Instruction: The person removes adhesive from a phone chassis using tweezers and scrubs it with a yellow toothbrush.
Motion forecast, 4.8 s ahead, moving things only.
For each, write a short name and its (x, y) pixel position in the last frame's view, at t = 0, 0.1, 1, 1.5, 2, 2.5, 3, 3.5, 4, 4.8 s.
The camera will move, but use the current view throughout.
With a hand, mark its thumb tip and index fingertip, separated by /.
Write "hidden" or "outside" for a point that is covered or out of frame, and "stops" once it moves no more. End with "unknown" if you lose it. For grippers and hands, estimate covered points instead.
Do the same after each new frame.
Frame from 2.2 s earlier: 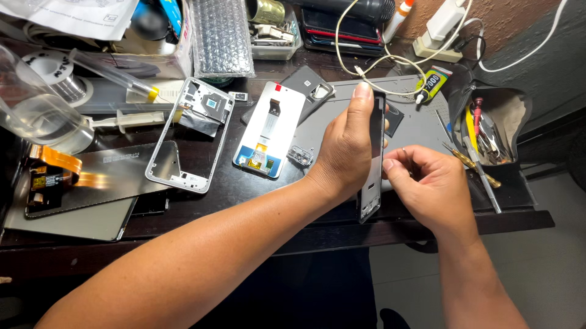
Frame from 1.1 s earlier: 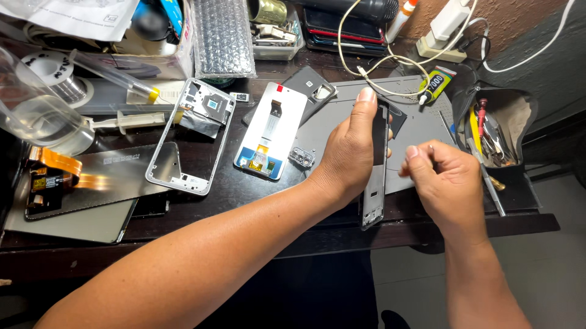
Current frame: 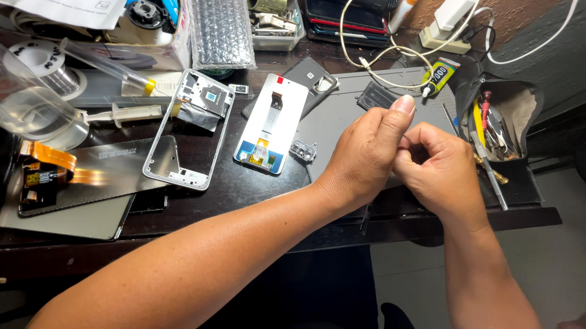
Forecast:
phone chassis with black panel: (368, 212) (368, 214) (372, 158) (376, 162) (379, 163) (374, 158) (371, 152) (372, 150) (374, 153) (377, 177)
metal tweezers: hidden hidden (416, 161) (407, 165) (398, 164) (401, 162) (404, 161) (422, 156) stops
yellow toothbrush: (479, 123) (479, 123) (479, 123) (479, 123) (479, 123) (479, 123) (479, 123) (479, 123) (489, 114) (513, 91)
left hand: (406, 99)/(402, 147) (408, 98)/(393, 150) (356, 84)/(392, 123) (370, 89)/(399, 125) (372, 91)/(392, 126) (360, 82)/(395, 119) (360, 78)/(397, 107) (360, 74)/(401, 106) (358, 74)/(405, 111) (376, 98)/(424, 144)
right hand: (403, 150)/(406, 159) (404, 153)/(405, 159) (401, 165)/(391, 166) (392, 164)/(389, 175) (390, 170)/(384, 171) (434, 168)/(427, 193) (412, 163)/(403, 151) (507, 110)/(496, 113) (478, 114)/(483, 110) (522, 113)/(513, 99)

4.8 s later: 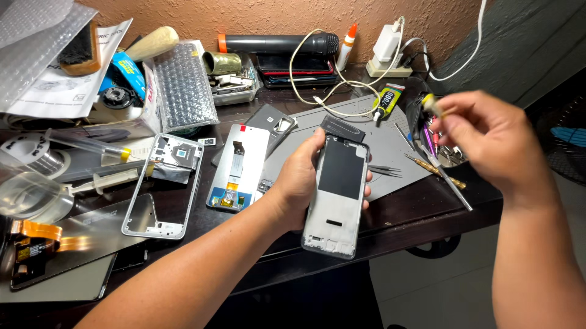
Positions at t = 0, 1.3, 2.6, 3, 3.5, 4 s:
phone chassis with black panel: (337, 195) (338, 196) (329, 175) (326, 170) (321, 163) (314, 154)
yellow toothbrush: (432, 104) (402, 181) (378, 208) (386, 187) (363, 216) (367, 207)
left hand: (323, 127)/(370, 159) (333, 130)/(366, 152) (312, 109)/(354, 134) (303, 104)/(356, 126) (294, 100)/(348, 117) (275, 93)/(335, 103)
right hand: (448, 120)/(437, 110) (404, 185)/(389, 175) (381, 214)/(366, 212) (390, 194)/(380, 186) (366, 220)/(353, 217) (380, 210)/(363, 203)

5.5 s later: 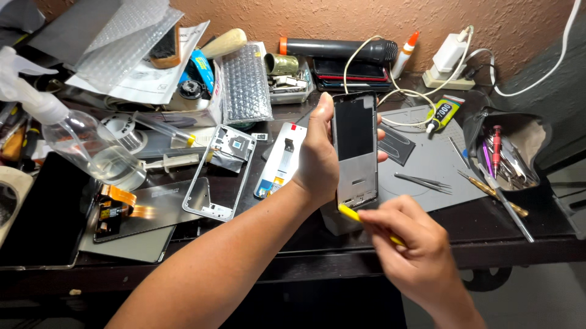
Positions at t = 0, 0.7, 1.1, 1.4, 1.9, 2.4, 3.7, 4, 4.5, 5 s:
phone chassis with black panel: (356, 153) (355, 160) (359, 167) (360, 170) (363, 174) (368, 181) (380, 196) (379, 194) (379, 199) (372, 183)
yellow toothbrush: (374, 226) (419, 197) (438, 195) (424, 202) (416, 225) (432, 191) (439, 184) (443, 189) (422, 171) (381, 212)
left hand: (325, 97)/(374, 109) (320, 104)/(366, 118) (322, 113)/(367, 131) (322, 119)/(366, 135) (328, 120)/(375, 134) (342, 120)/(389, 140) (374, 128)/(409, 165) (376, 128)/(416, 159) (371, 132)/(415, 170) (350, 118)/(404, 138)
right hand: (371, 228)/(360, 218) (424, 201)/(412, 195) (434, 189)/(431, 187) (421, 202)/(414, 193) (415, 228)/(407, 221) (431, 188)/(426, 185) (437, 186)/(432, 183) (441, 191)/(436, 183) (421, 172)/(417, 161) (389, 219)/(374, 210)

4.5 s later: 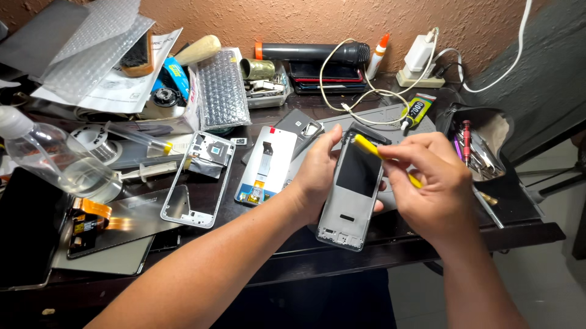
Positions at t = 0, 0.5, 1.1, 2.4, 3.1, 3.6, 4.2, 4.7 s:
phone chassis with black panel: (353, 191) (344, 175) (333, 160) (326, 157) (331, 160) (331, 156) (335, 159) (329, 154)
yellow toothbrush: (388, 161) (353, 201) (353, 217) (409, 193) (392, 205) (357, 219) (356, 211) (350, 208)
left hand: (342, 127)/(385, 160) (319, 113)/(371, 131) (297, 105)/(352, 109) (289, 104)/(342, 108) (299, 102)/(358, 113) (297, 100)/(357, 106) (302, 102)/(365, 109) (294, 100)/(354, 103)
right hand: (387, 162)/(383, 151) (359, 208)/(344, 199) (355, 229)/(342, 213) (409, 200)/(402, 195) (394, 213)/(389, 203) (354, 222)/(345, 212) (359, 219)/(346, 209) (350, 217)/(337, 206)

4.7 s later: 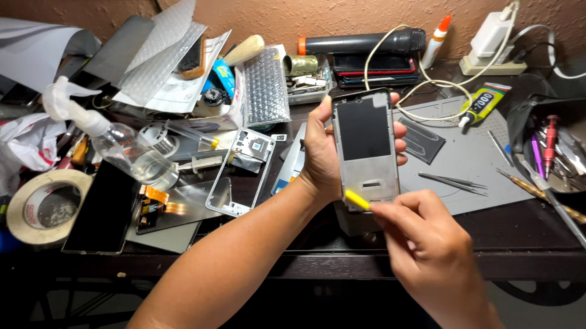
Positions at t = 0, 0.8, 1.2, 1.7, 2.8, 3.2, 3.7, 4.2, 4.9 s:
phone chassis with black panel: (366, 153) (361, 149) (361, 148) (356, 141) (336, 234) stops
metal tweezers: (453, 183) (453, 183) (453, 183) (453, 183) (468, 230) (387, 314) (374, 311) (373, 308) (372, 305)
yellow toothbrush: (378, 213) (385, 213) (389, 244) (456, 221) (493, 200) stops
left hand: (330, 96)/(397, 97) (327, 95)/(388, 94) (323, 91)/(392, 91) (320, 84)/(386, 86) (292, 184)/(353, 174) (298, 186)/(356, 180) stops
right hand: (385, 220)/(371, 208) (387, 219)/(379, 201) (389, 249)/(380, 237) (446, 226)/(440, 211) (486, 242)/(488, 226) (388, 328)/(397, 310) (356, 315)/(367, 317) (355, 311)/(365, 313) (354, 308)/(365, 309)

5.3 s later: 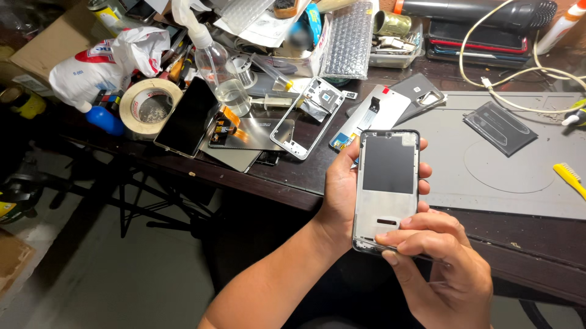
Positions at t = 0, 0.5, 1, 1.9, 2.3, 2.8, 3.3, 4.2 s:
metal tweezers: (407, 254) (408, 254) (408, 247) (403, 241) (403, 243) (406, 225) (404, 220) (410, 203)
left hand: (363, 137)/(425, 145) (366, 136)/(427, 146) (368, 136)/(426, 144) (367, 136)/(424, 144) (368, 136)/(428, 148) (371, 139)/(430, 149) (375, 140)/(429, 149) (376, 141)/(431, 154)
right hand: (388, 251)/(400, 254) (390, 254)/(404, 256) (391, 246)/(405, 248) (392, 240)/(406, 244) (395, 240)/(410, 244) (400, 229)/(413, 228) (397, 222)/(410, 220) (399, 206)/(406, 201)

